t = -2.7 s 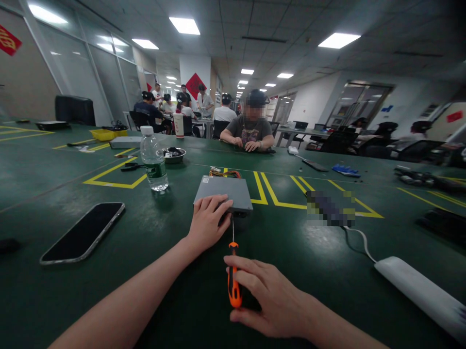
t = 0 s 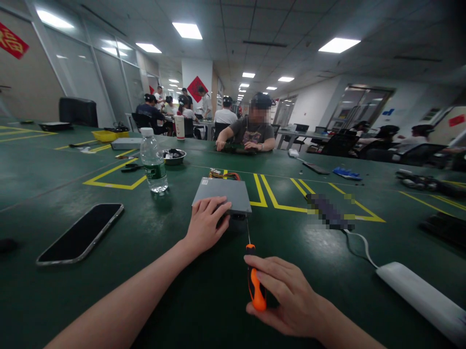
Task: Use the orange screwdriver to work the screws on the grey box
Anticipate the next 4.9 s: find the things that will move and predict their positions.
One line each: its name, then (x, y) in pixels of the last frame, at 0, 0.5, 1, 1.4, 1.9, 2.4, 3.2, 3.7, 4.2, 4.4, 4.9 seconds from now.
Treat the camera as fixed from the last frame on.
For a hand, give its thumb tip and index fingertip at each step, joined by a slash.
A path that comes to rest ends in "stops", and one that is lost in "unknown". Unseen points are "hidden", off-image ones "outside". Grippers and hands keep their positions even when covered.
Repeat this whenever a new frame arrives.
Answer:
right hand: (257, 308)/(253, 280) (257, 317)/(255, 278) (262, 312)/(253, 277) (259, 313)/(255, 280) (259, 315)/(253, 280) (259, 317)/(248, 277) (250, 326)/(250, 284) (253, 324)/(253, 287) (252, 309)/(251, 288) (255, 313)/(241, 280) (256, 308)/(243, 282)

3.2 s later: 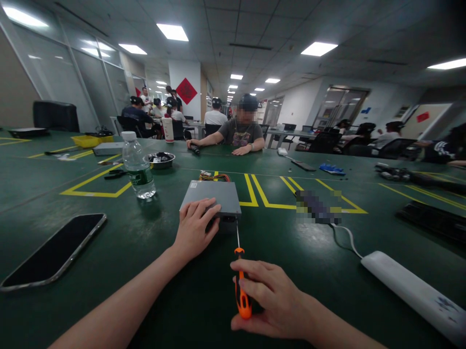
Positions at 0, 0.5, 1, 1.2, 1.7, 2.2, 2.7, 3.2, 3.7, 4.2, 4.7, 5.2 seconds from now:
right hand: (238, 334)/(239, 289) (241, 332)/(241, 292) (241, 316)/(240, 293) (243, 320)/(230, 286) (245, 314)/(231, 288) (239, 318)/(230, 293) (237, 321)/(233, 291) (235, 324)/(233, 289) (239, 315)/(237, 287) (242, 318)/(240, 287) (239, 325)/(237, 286) (237, 322)/(232, 285)

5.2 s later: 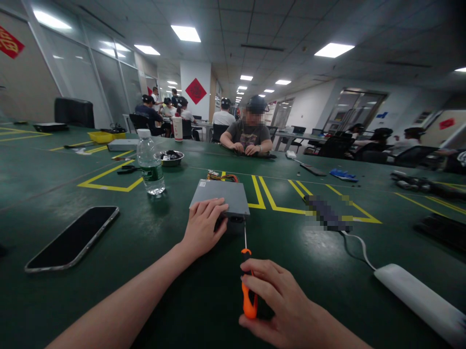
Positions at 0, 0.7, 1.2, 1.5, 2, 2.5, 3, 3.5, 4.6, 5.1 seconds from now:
orange and black screwdriver: (248, 277) (251, 277) (253, 275) (252, 274) (254, 273) (257, 274) (254, 273) (249, 280) (230, 277) (233, 275)
right hand: (247, 322)/(242, 284) (246, 320)/(249, 288) (254, 320)/(246, 284) (248, 322)/(248, 288) (254, 303)/(255, 286) (253, 315)/(255, 280) (254, 322)/(254, 278) (253, 332)/(248, 289) (229, 321)/(230, 293) (230, 321)/(229, 290)

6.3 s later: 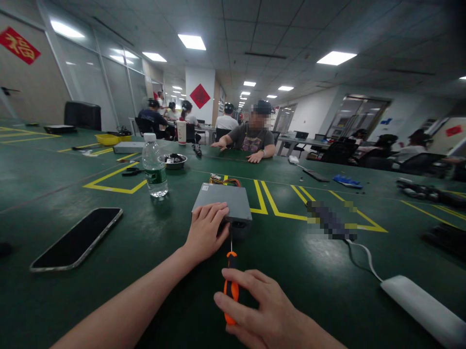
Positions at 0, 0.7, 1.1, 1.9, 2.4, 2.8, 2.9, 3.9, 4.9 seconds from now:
right hand: (234, 325)/(220, 298) (229, 330)/(228, 297) (228, 330)/(224, 299) (229, 324)/(219, 295) (224, 327)/(221, 295) (228, 332)/(227, 298) (227, 333)/(219, 294) (234, 326)/(230, 292) (229, 330)/(232, 290)

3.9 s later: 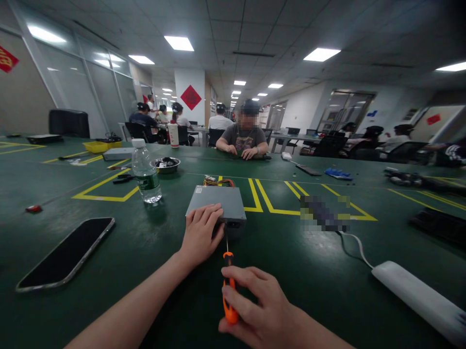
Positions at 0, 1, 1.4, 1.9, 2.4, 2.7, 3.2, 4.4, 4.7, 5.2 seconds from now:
orange and black screwdriver: (229, 281) (229, 283) (230, 281) (226, 282) (225, 281) (228, 283) (229, 282) (258, 278) (247, 280) (244, 282)
right hand: (228, 329)/(224, 296) (224, 334)/(226, 293) (226, 332)/(227, 294) (229, 332)/(221, 291) (227, 327)/(217, 290) (227, 331)/(228, 284) (225, 329)/(230, 287) (261, 305)/(257, 281) (253, 332)/(236, 289) (246, 333)/(238, 287)

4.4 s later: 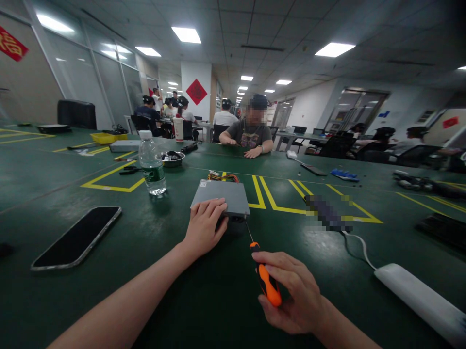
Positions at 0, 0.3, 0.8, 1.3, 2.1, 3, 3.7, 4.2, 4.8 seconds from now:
orange and black screwdriver: (262, 269) (252, 271) (248, 272) (248, 273) (253, 274) (252, 271) (250, 272) (247, 274) (244, 274)
right hand: (264, 295)/(261, 272) (257, 319)/(240, 278) (250, 320)/(242, 276) (253, 318)/(239, 280) (253, 310)/(249, 284) (254, 314)/(242, 276) (246, 316)/(249, 285) (243, 320)/(246, 286) (242, 314)/(234, 280)

